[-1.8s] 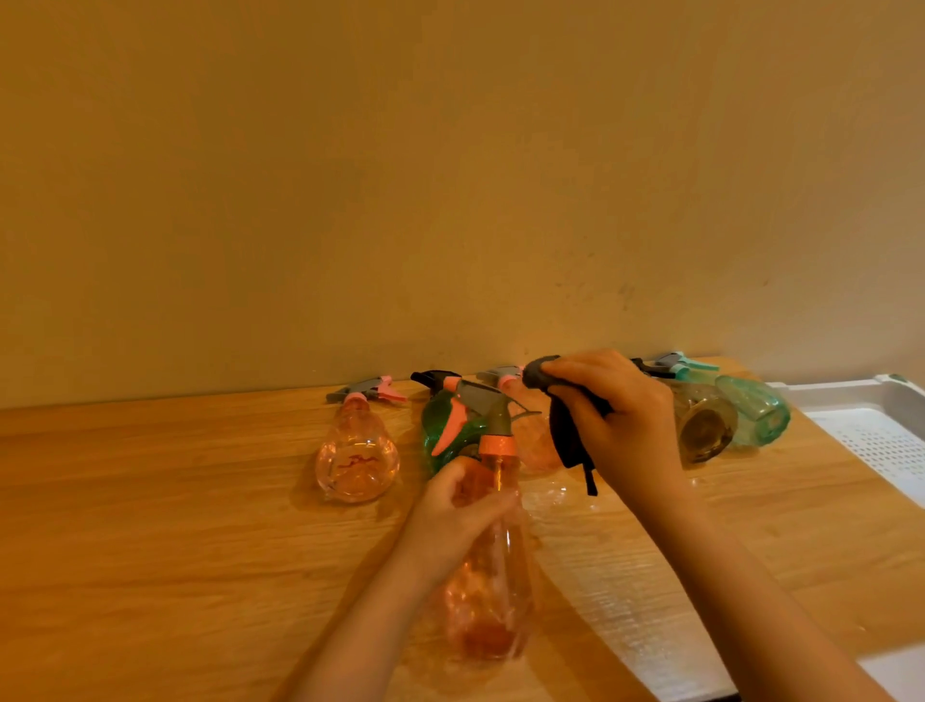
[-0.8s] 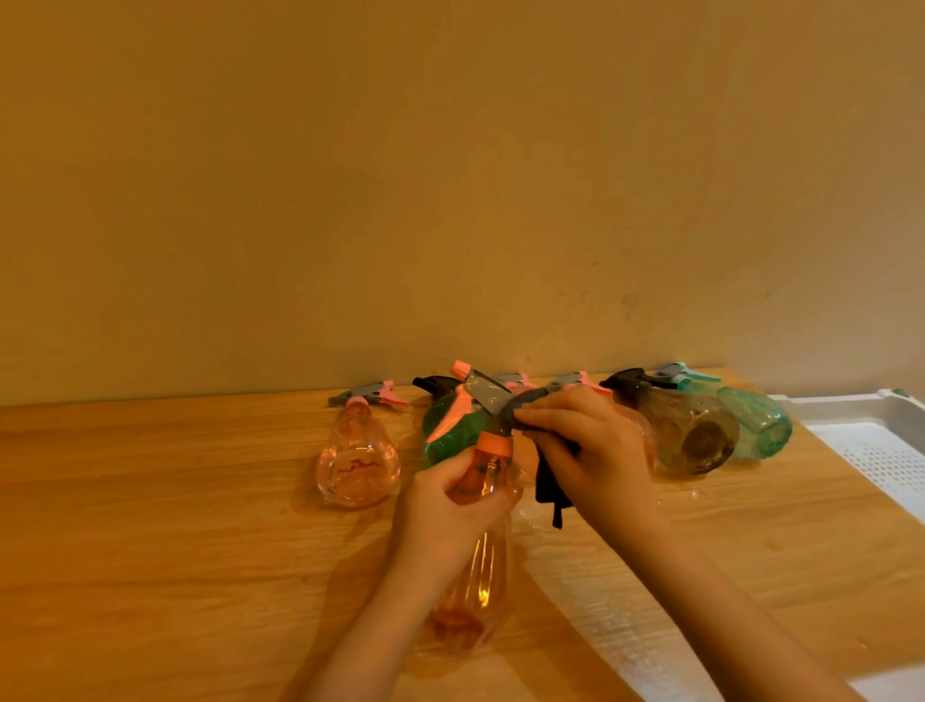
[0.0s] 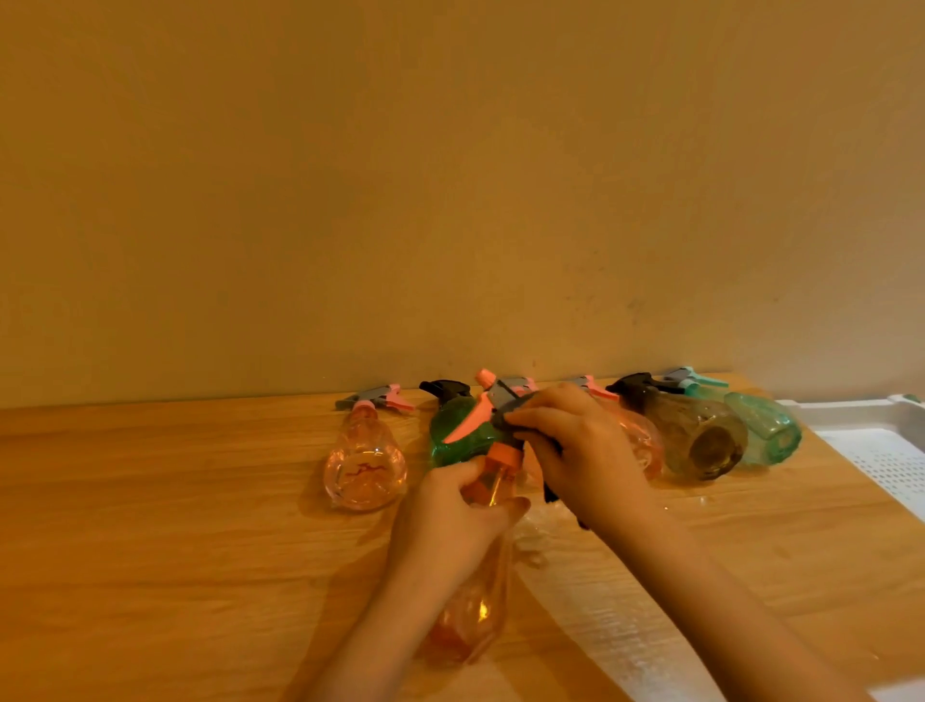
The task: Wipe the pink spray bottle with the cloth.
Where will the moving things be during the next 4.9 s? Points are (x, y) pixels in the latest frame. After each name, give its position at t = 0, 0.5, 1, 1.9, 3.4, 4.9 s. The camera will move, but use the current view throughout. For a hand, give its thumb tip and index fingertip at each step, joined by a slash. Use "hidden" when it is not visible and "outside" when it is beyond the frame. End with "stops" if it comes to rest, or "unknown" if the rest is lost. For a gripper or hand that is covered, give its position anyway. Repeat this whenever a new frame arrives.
pink cone-shaped spray bottle: (477, 557) (460, 577) (462, 563) (483, 540) (335, 466) (277, 388)
dark cloth: (532, 427) (552, 447) (561, 441) (579, 455) (519, 533) (496, 549)
left hand: (534, 494)/(525, 481) (532, 527)/(515, 512) (516, 510)/(515, 486) (514, 486)/(514, 458) (376, 501)/(324, 422) (317, 466)/(290, 415)
right hand: (523, 431)/(507, 416) (540, 415)/(527, 400) (551, 400)/(538, 383) (569, 411)/(556, 387) (510, 490)/(507, 474) (490, 512)/(482, 499)

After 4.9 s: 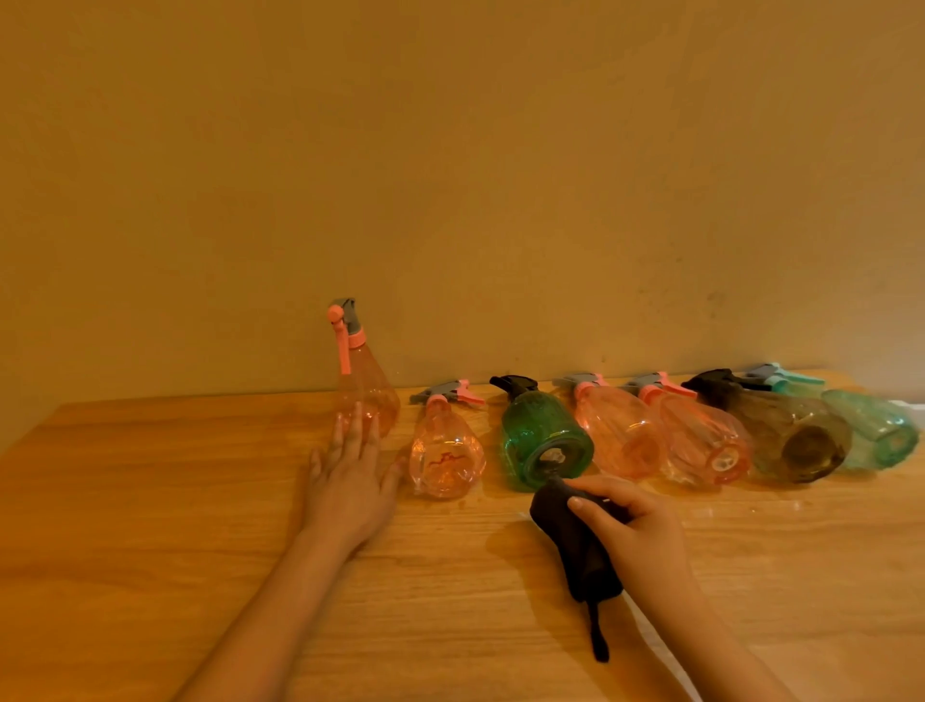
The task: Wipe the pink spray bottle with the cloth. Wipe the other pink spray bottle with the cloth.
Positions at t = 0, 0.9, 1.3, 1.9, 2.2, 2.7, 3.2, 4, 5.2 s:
pink round-bodied spray bottle: (444, 446) (444, 446) (446, 450) (445, 473) (443, 471) (501, 488) (510, 482) (516, 496) (521, 540)
dark cloth: (577, 538) (581, 538) (586, 540) (515, 528) (508, 536) (567, 553) (543, 461) (559, 524) (577, 489)
left hand: (397, 454)/(371, 406) (431, 417)/(390, 391) (456, 434)/(425, 441) (480, 521)/(408, 460) (492, 525)/(428, 459) (534, 521)/(499, 470) (528, 514)/(503, 462) (514, 508)/(507, 471) (539, 514)/(518, 474)
right hand: (568, 503)/(563, 488) (575, 501)/(573, 489) (576, 502)/(571, 489) (498, 481)/(488, 469) (490, 490)/(479, 478) (550, 511)/(541, 499) (520, 427)/(509, 408) (554, 530)/(540, 506) (569, 438)/(556, 423)

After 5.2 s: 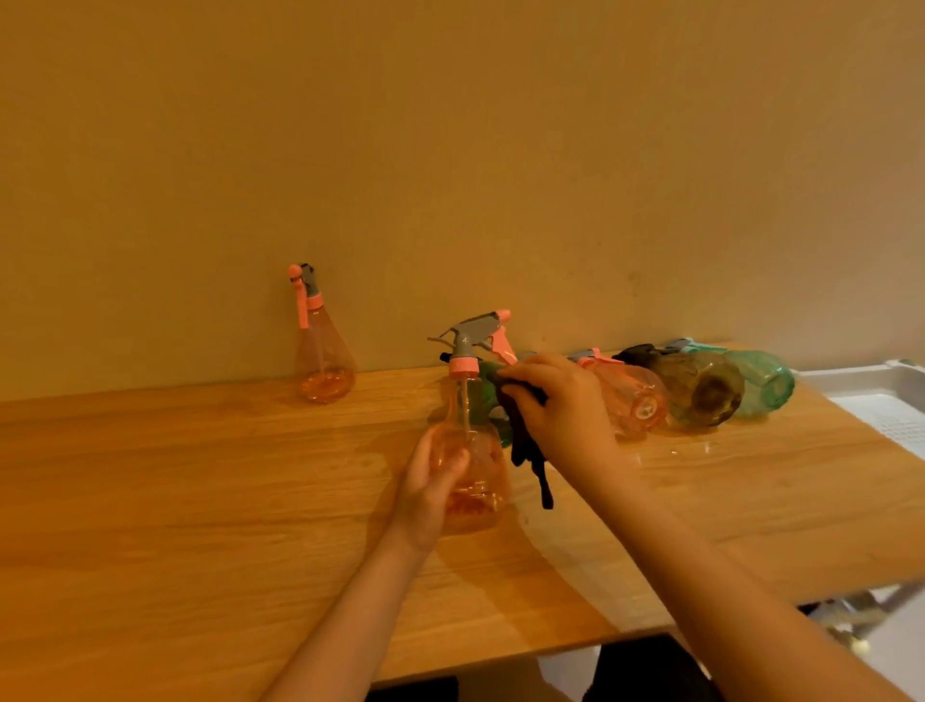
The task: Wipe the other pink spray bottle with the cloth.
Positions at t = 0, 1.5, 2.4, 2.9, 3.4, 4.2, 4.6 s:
pink round-bodied spray bottle: (467, 449) (443, 426) (432, 426) (435, 429) (417, 427) (407, 423) (406, 422)
dark cloth: (519, 427) (505, 494) (494, 502) (462, 410) (475, 472) (472, 485) (474, 487)
left hand: (486, 451)/(467, 422) (431, 432)/(423, 406) (439, 430)/(419, 409) (448, 432)/(425, 405) (427, 421)/(414, 413) (384, 417)/(385, 404) (432, 425)/(401, 407)
right hand: (510, 383)/(498, 371) (499, 465)/(485, 447) (484, 472)/(467, 458) (451, 377)/(439, 363) (464, 441)/(449, 424) (461, 458)/(440, 444) (463, 453)/(447, 441)

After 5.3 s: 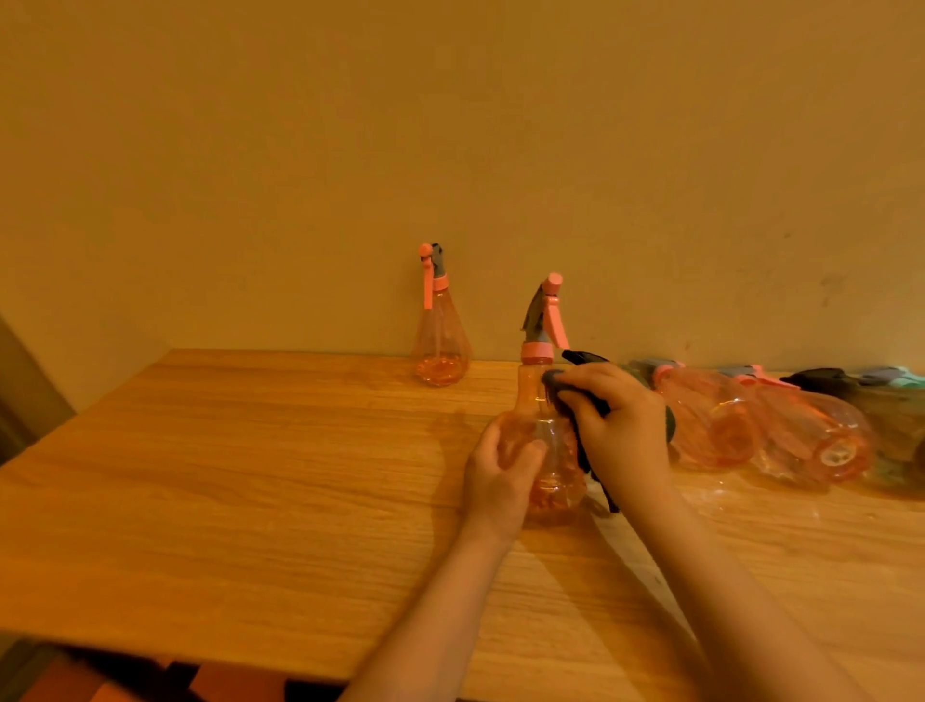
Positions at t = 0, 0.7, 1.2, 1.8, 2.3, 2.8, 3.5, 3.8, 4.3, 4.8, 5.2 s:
pink round-bodied spray bottle: (541, 434) (518, 421) (519, 422) (522, 429) (508, 419) (518, 420) (542, 439) (528, 428) (517, 420) (531, 429) (537, 431)
dark cloth: (575, 423) (594, 510) (590, 507) (554, 410) (587, 512) (593, 515) (573, 419) (586, 498) (579, 483) (581, 495) (566, 396)
left hand: (548, 442)/(542, 415) (544, 430)/(513, 409) (573, 434)/(511, 398) (537, 423)/(507, 388) (499, 415)/(493, 395) (547, 424)/(514, 400) (571, 449)/(526, 396) (544, 429)/(508, 392) (546, 429)/(507, 401) (545, 433)/(513, 392) (542, 438)/(521, 392)
right hand: (565, 390)/(553, 374) (580, 468)/(561, 448) (582, 470)/(561, 455) (552, 407)/(537, 386) (583, 486)/(556, 460) (583, 483)/(560, 461) (577, 427)/(560, 405) (581, 467)/(562, 446) (578, 476)/(555, 456) (581, 460)/(562, 440) (561, 390)/(548, 372)

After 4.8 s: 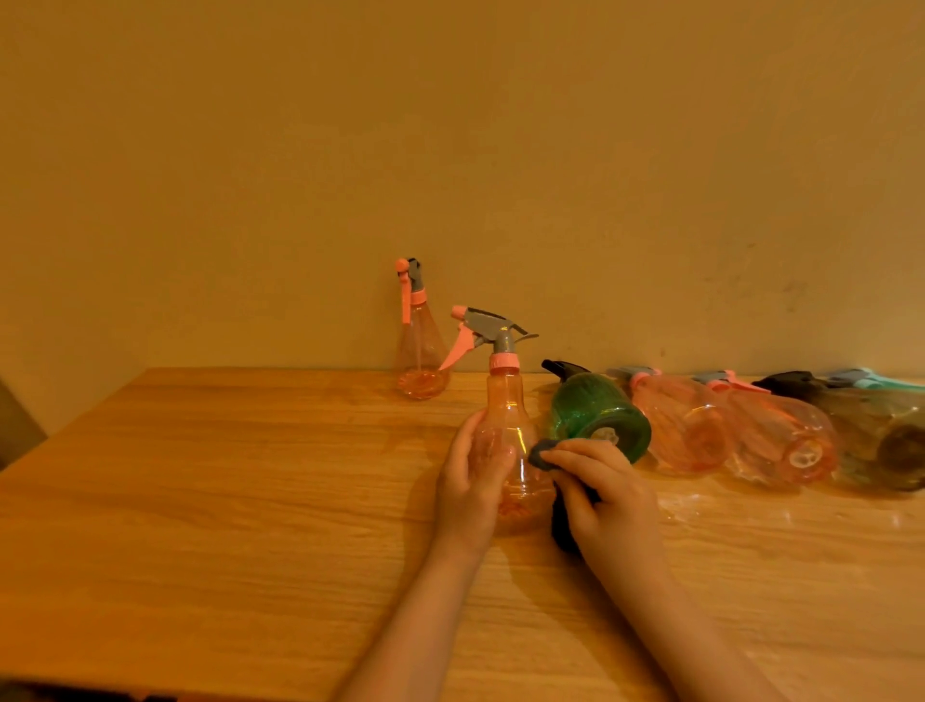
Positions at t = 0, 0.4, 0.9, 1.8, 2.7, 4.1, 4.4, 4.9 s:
dark cloth: (559, 507) (542, 408) (555, 501) (578, 511) (577, 503) (575, 514) stops
left hand: (522, 445)/(491, 405) (519, 450)/(498, 405) (493, 430)/(482, 404) (532, 455)/(503, 409) (523, 439)/(499, 418) (497, 435)/(503, 420) (489, 434)/(494, 418) (480, 436)/(486, 415)
right hand: (558, 471)/(539, 452) (537, 402)/(524, 384) (555, 494)/(533, 473) (565, 464)/(560, 448) (572, 496)/(550, 478) (568, 493)/(548, 469) (569, 498)/(543, 475) (572, 501)/(547, 478)

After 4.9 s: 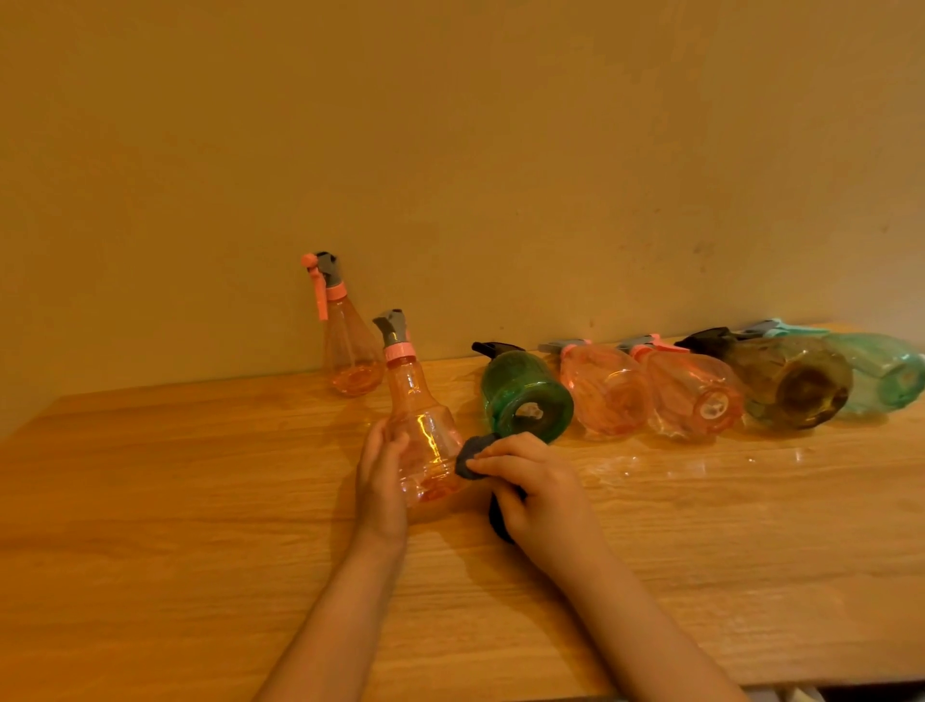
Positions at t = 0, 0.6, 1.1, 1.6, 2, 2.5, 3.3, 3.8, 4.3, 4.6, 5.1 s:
pink round-bodied spray bottle: (419, 424) (451, 436) (443, 431) (436, 428) (426, 430) (447, 436) (435, 434) (425, 430) (428, 435) (447, 435) (446, 439)
dark cloth: (499, 492) (503, 486) (473, 419) (508, 508) (495, 499) (507, 510) (505, 507) (502, 510) (502, 510) (505, 498) (492, 441)
left hand: (402, 425)/(409, 403) (464, 445)/(431, 393) (457, 436)/(429, 392) (446, 423)/(422, 394) (414, 423)/(413, 399) (471, 447)/(443, 402) (452, 431)/(431, 404) (430, 423)/(420, 405) (431, 428)/(418, 405) (476, 442)/(438, 403) (456, 442)/(445, 405)
right hand: (496, 478)/(469, 459) (501, 455)/(483, 432) (473, 416)/(456, 400) (503, 486)/(477, 467) (488, 499)/(463, 484) (495, 473)/(480, 457) (493, 465)/(478, 451) (488, 479)/(465, 467) (488, 475)/(467, 462) (494, 454)/(478, 441) (484, 421)/(468, 407)

